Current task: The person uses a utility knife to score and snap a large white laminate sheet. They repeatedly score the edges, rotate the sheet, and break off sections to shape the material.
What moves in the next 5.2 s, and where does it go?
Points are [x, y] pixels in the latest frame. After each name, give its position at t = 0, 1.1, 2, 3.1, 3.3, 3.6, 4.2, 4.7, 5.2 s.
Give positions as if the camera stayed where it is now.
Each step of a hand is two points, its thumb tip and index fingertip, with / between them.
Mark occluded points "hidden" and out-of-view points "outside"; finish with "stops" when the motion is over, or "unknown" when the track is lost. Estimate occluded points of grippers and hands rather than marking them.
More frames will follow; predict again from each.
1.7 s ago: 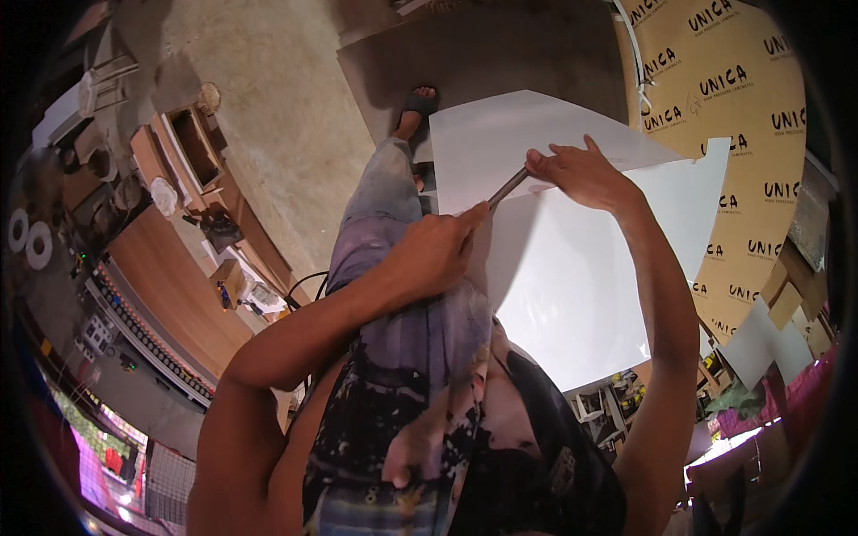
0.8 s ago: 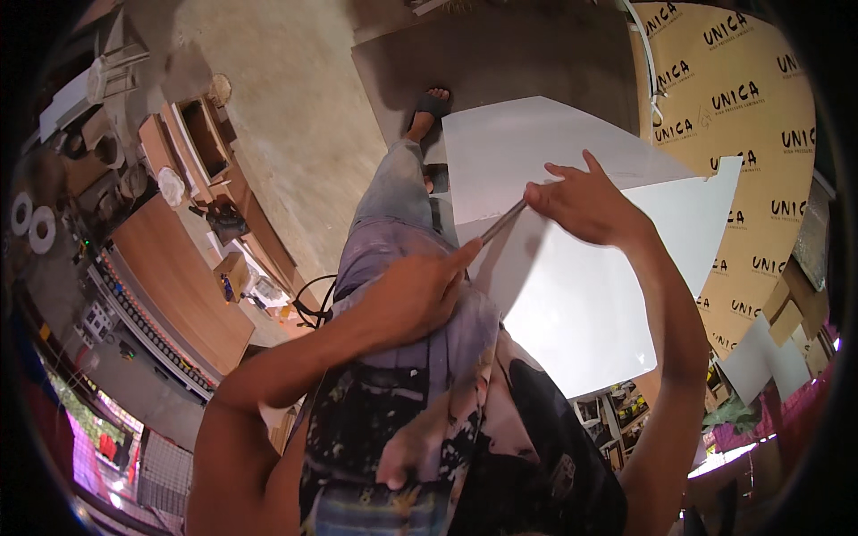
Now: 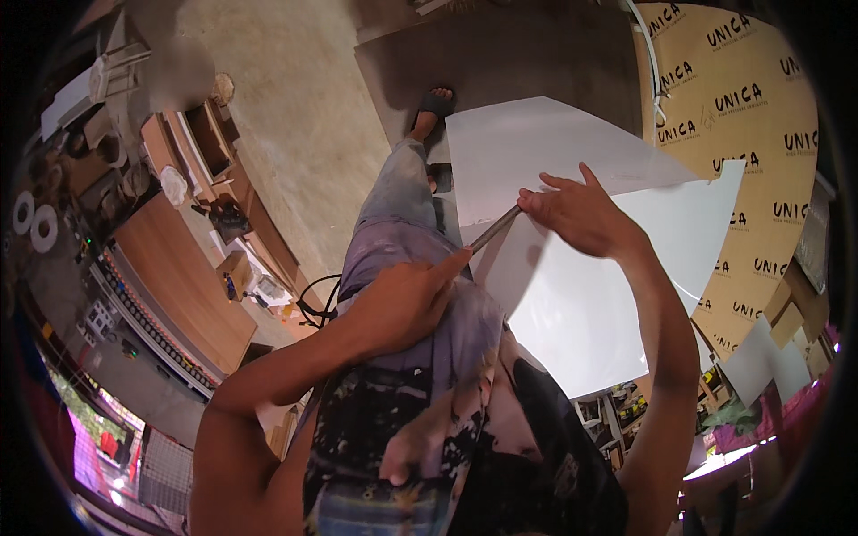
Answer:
metal file with yellow and black handle: [489, 234] [470, 213] [568, 148] [615, 191] [614, 194] [600, 190] [579, 193] [544, 197] [331, 109]
left hand: [444, 282]/[465, 248] [428, 263]/[446, 226] [524, 177]/[546, 149] [591, 225]/[594, 199] [583, 235]/[592, 204] [570, 229]/[576, 201] [546, 237]/[557, 210] [506, 236]/[521, 208] [323, 134]/[316, 149]
right hand: [524, 203]/[523, 201] [504, 182]/[509, 186] [500, 258]/[508, 216] [647, 181]/[639, 176] [645, 176]/[636, 178] [634, 164]/[625, 175] [611, 153]/[606, 188] [570, 170]/[571, 187] [446, 187]/[476, 185]

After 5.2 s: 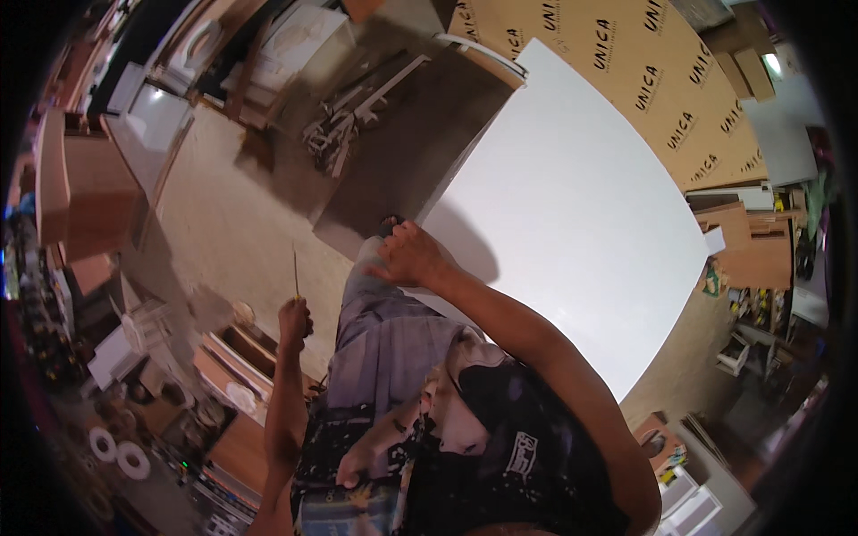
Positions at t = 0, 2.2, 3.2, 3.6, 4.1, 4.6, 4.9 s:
metal file with yellow and black handle: [296, 279] [657, 281] [668, 287] [657, 289] [651, 244] [628, 254] [630, 255]
left hand: [302, 296]/[304, 308] [623, 304]/[628, 285] [644, 329]/[646, 309] [647, 320]/[646, 314] [654, 246]/[647, 255] [640, 249]/[627, 269] [646, 248]/[631, 268]
right hand: [369, 271]/[395, 257] [423, 412]/[413, 408] [594, 416]/[587, 416] [663, 368]/[655, 367] [687, 297]/[680, 299] [698, 219]/[696, 225] [696, 172]/[693, 175]

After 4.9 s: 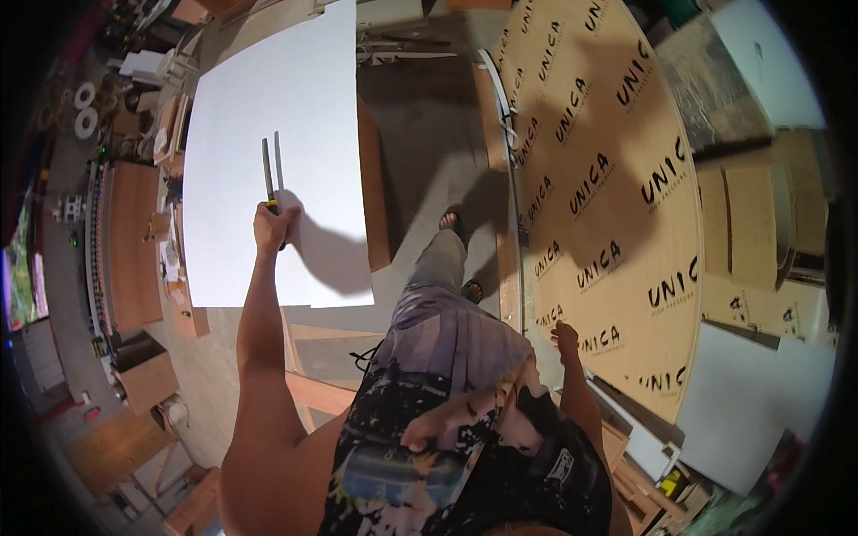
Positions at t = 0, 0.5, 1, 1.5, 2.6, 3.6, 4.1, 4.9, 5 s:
metal file with yellow and black handle: [268, 177] [281, 201] [268, 175] [288, 49] [312, 45] [306, 47] [315, 43] stops
jagged white laminate strip: [345, 154] [345, 154] [345, 154] [345, 154] [345, 154] [345, 154] [348, 86] stops
left hand: [300, 207]/[279, 208] [303, 230]/[283, 233] [293, 180]/[279, 196] [294, 49]/[290, 56] [307, 50]/[301, 59] [304, 56]/[298, 69] [313, 49]/[310, 66] [314, 60]/[309, 77] [311, 59]/[305, 75]
right hand: [559, 323]/[555, 326] [514, 205]/[510, 205] [378, 19]/[381, 32] [350, 21]/[337, 35] [341, 28]/[343, 36] [343, 31]/[346, 39] stops

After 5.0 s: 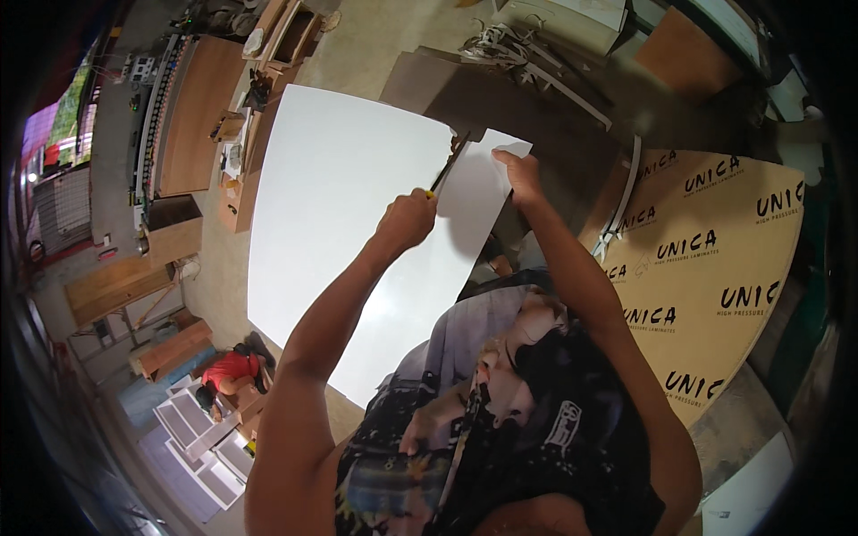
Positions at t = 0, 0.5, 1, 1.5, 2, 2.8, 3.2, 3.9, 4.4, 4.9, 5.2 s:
metal file with yellow and black handle: [442, 173] [434, 200] [407, 237] [408, 248] [405, 269] [391, 289] [366, 321] [367, 328] [360, 343] [351, 362] [358, 356]
jagged white laminate strip: [464, 225] [462, 238] [459, 240] [448, 253] [447, 259] [439, 279] [431, 275] [428, 288] [420, 304] stops
left hand: [430, 201]/[416, 209] [428, 220]/[414, 229] [391, 269]/[383, 270] [395, 277]/[382, 281] [393, 293]/[384, 297] [385, 312]/[375, 318] [356, 347]/[346, 346] [365, 346]/[357, 343] [354, 360]/[346, 357] [346, 381]/[338, 380] [351, 372]/[343, 373]
right hand: [493, 152]/[493, 150] [498, 163]/[499, 165] [482, 187]/[483, 189] [478, 200]/[479, 208] [488, 207]/[491, 212] [464, 237]/[472, 236] [461, 233]/[467, 231] [469, 251]/[475, 248] [437, 289]/[443, 283] [443, 288]/[450, 284] [446, 286]/[456, 284]

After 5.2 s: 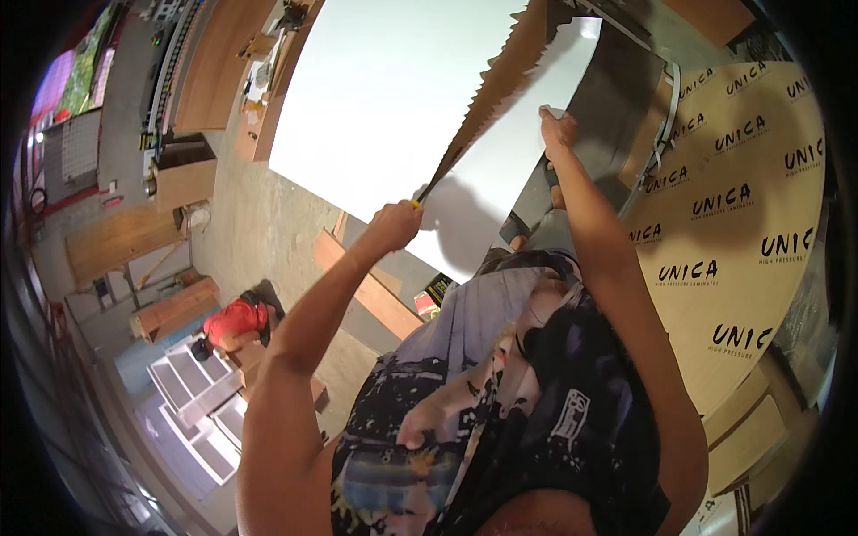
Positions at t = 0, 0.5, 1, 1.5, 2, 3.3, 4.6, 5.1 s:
metal file with yellow and black handle: [430, 185] [412, 212] [412, 227] [400, 213] [523, 154] outside outside outside
jagged white laminate strip: [507, 147] [500, 161] [507, 160] [573, 147] [708, 66] outside outside outside
left hand: [418, 209]/[404, 218] [405, 240]/[391, 245] [409, 241]/[400, 251] [393, 250]/[387, 265] [511, 192]/[501, 204] outside outside outside
right hand: [540, 107]/[548, 114] [543, 111]/[553, 118] [548, 116]/[561, 124] [627, 115]/[634, 128] [696, 86]/[698, 96] outside outside outside

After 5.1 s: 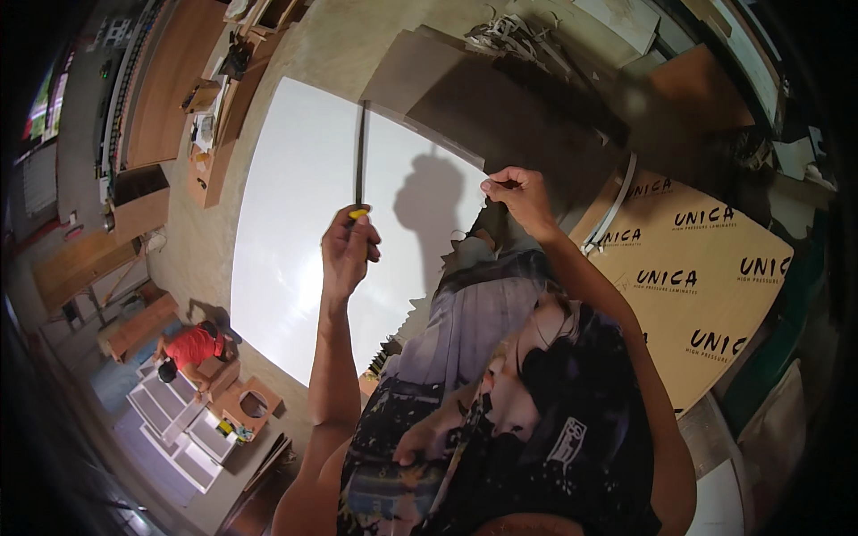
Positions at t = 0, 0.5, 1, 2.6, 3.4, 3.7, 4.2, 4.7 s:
metal file with yellow and black handle: [361, 170] [459, 179] [472, 193] [467, 201] [452, 208] [453, 201] [454, 207] [443, 219]
left hand: [363, 217]/[371, 211] [443, 218]/[439, 210] [457, 227]/[452, 213] [459, 228]/[445, 235] [435, 238]/[431, 239] [434, 227]/[429, 231] [439, 230]/[422, 243] [425, 245]/[406, 260]
right hand: [484, 186]/[486, 181] [475, 192]/[472, 192] [484, 187]/[474, 192] [479, 174]/[479, 196] [492, 158]/[493, 153] [490, 159]/[488, 162] [488, 159]/[489, 167] [475, 173]/[476, 182]

